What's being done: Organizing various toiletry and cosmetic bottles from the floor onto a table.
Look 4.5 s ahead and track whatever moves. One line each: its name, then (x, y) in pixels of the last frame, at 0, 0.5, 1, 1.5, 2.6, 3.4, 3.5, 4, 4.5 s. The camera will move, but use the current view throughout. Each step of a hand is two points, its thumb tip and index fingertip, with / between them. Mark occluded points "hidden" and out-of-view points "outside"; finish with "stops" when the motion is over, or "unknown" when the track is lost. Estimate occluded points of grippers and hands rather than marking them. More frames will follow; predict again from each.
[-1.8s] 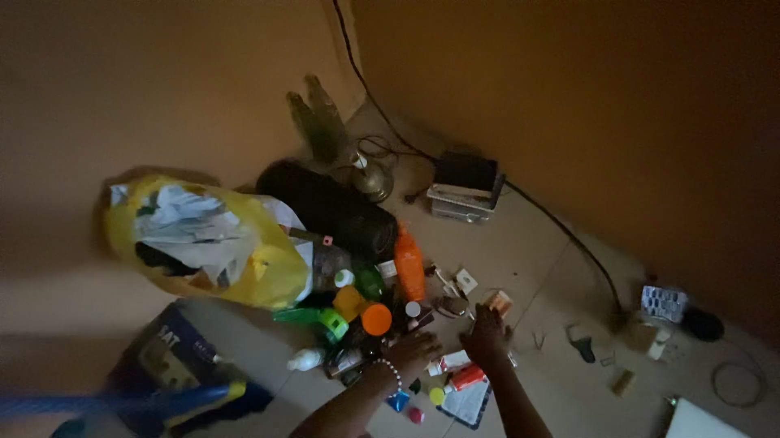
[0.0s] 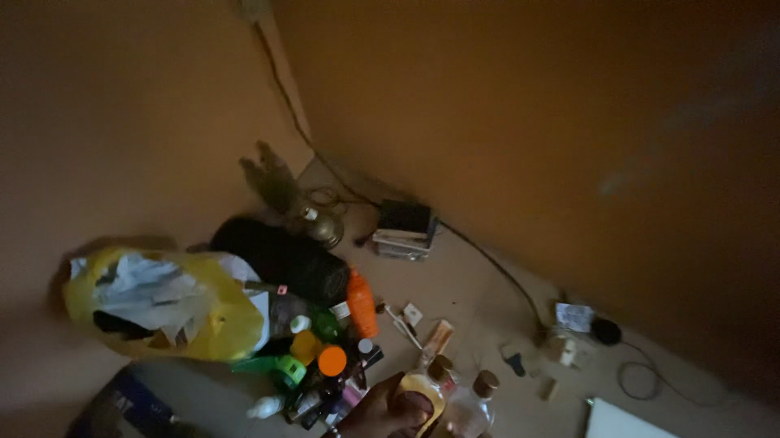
yellow bottle with maroon label and gold cap: (420, 402) outside outside outside outside outside outside outside hidden
left hand: (422, 412)/(425, 385) outside/(479, 410) outside outside outside outside outside unknown

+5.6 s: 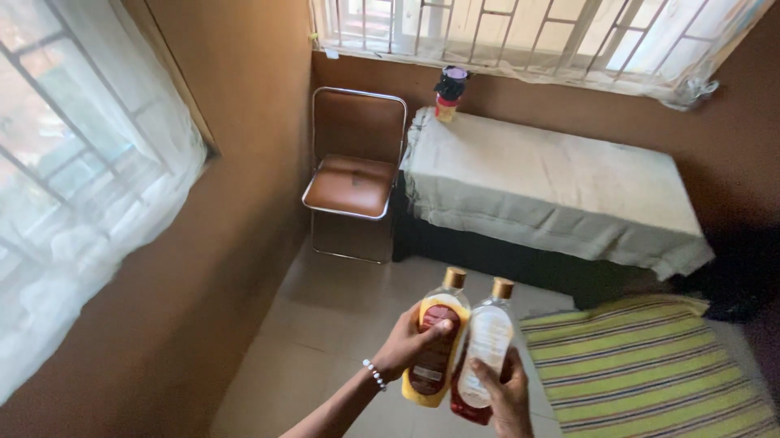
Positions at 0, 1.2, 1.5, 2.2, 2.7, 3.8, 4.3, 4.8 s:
yellow bottle with maroon label and gold cap: (435, 344) (490, 201) (500, 184) (490, 134) (483, 110) (486, 83) (480, 84) (473, 85)
clear bottle of red liquid with white label and gold cap: (484, 355) (525, 219) (535, 203) (519, 155) (510, 132) (518, 89) (502, 84) (491, 86)
left hand: (448, 324)/(448, 307) (503, 180)/(496, 181) (512, 165)/(506, 168) (500, 117)/(496, 124) (492, 97)/(489, 101) (493, 78)/(486, 75) (489, 82)/(481, 79) (482, 83)/(472, 80)
right hand: (473, 358)/(485, 342) (516, 225)/(521, 220) (527, 209)/(531, 206) (513, 161)/(518, 163) (505, 138)/(510, 141) (511, 97)/(514, 97) (492, 92)/(497, 86) (480, 93)/(488, 91)

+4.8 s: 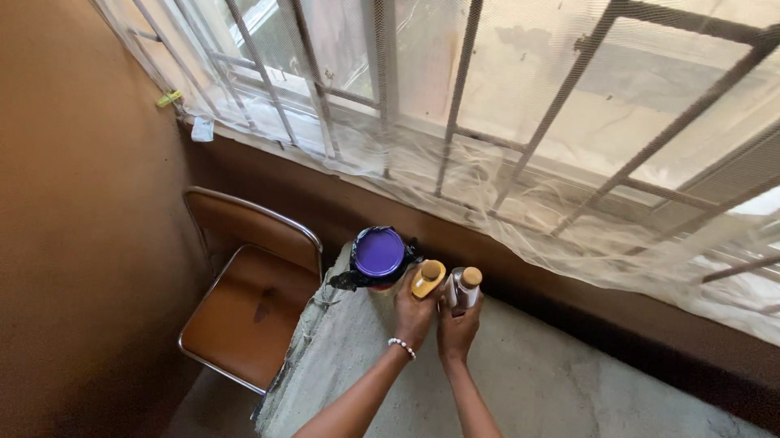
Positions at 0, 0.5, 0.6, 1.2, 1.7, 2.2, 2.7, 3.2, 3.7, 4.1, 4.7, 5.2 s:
clear bottle of red liquid with white label and gold cap: (462, 293) (453, 296) (451, 294) (439, 291) stops
left hand: (444, 286)/(429, 266) (433, 295)/(427, 263) (432, 295)/(426, 260) (424, 299)/(412, 263) (420, 296)/(410, 268) (421, 298)/(409, 268) (421, 298)/(409, 272) (408, 326)/(399, 295) (407, 340)/(396, 306) (400, 353)/(391, 316) (363, 380)/(342, 341) (322, 403)/(289, 370)
right hand: (441, 295)/(463, 282) (434, 303)/(464, 276) (434, 309)/(455, 281) (423, 302)/(443, 274) (422, 301)/(444, 274) (421, 300)/(444, 273) (422, 302)/(439, 279) (407, 331)/(453, 305) (401, 343)/(442, 319) (396, 351)/(431, 324) (360, 383)/(384, 336) (334, 408)/(333, 353)

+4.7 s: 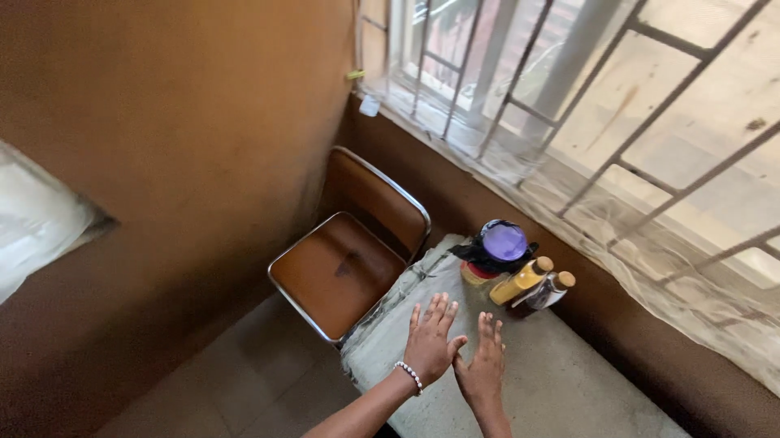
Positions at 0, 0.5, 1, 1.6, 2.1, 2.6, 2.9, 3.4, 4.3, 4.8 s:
left hand: (465, 338)/(453, 303) (428, 343)/(406, 308) (372, 351)/(341, 323) (259, 399)/(215, 385) outside outside outside outside outside outside
right hand: (452, 344)/(484, 313) (425, 356)/(441, 310) (377, 360)/(382, 314) (283, 394)/(270, 346) outside/(168, 416) outside outside outside outside outside

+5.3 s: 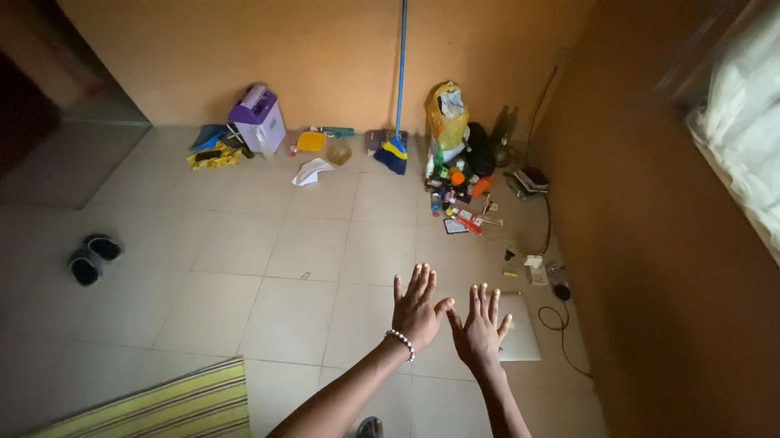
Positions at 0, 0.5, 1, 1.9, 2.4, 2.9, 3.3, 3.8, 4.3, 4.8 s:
left hand: (451, 300)/(431, 270) (430, 289)/(411, 262) (413, 280)/(392, 257) (428, 231)/(414, 208) (432, 209)/(419, 189) (432, 191)/(420, 173) (427, 175)/(417, 160) (426, 157)/(417, 143) (426, 151)/(419, 137) (428, 144)/(421, 131)
right hand: (448, 310)/(476, 287) (431, 298)/(457, 276) (417, 288)/(440, 267) (434, 238)/(453, 223) (434, 218)/(453, 204) (434, 200)/(454, 189) (431, 184)/(451, 175) (431, 168)/(450, 161) (431, 160)/(448, 152) (432, 154)/(449, 146)

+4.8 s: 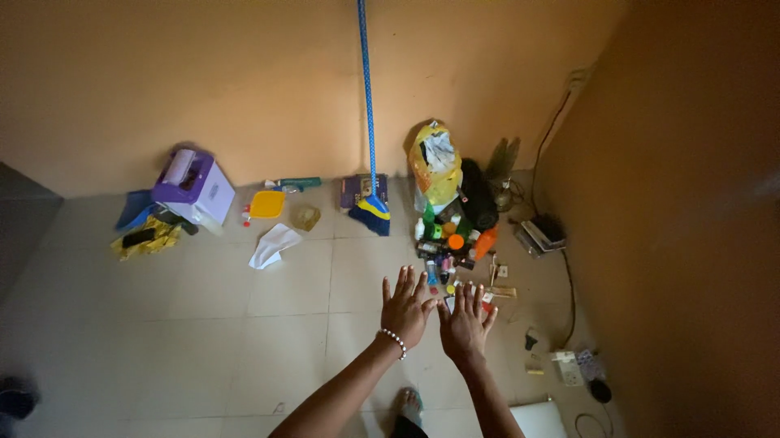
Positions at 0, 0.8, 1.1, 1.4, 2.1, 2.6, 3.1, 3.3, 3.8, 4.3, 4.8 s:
left hand: (435, 300)/(423, 273) (432, 285)/(422, 257) (431, 278)/(422, 252) (432, 277)/(423, 251) (429, 263)/(424, 240) (428, 259)/(423, 238) (429, 257)/(423, 236) (430, 255)/(426, 232) (432, 257)/(432, 234) (439, 256)/(440, 231) (451, 257)/(456, 234)
right hand: (440, 303)/(463, 284) (438, 289)/(460, 274) (438, 284)/(459, 270) (439, 284)/(462, 270) (437, 271)/(459, 261) (434, 269)/(460, 258) (433, 266)/(459, 256) (434, 266)/(458, 257) (438, 265)/(463, 258) (442, 264)/(468, 259) (453, 271)/(479, 266)

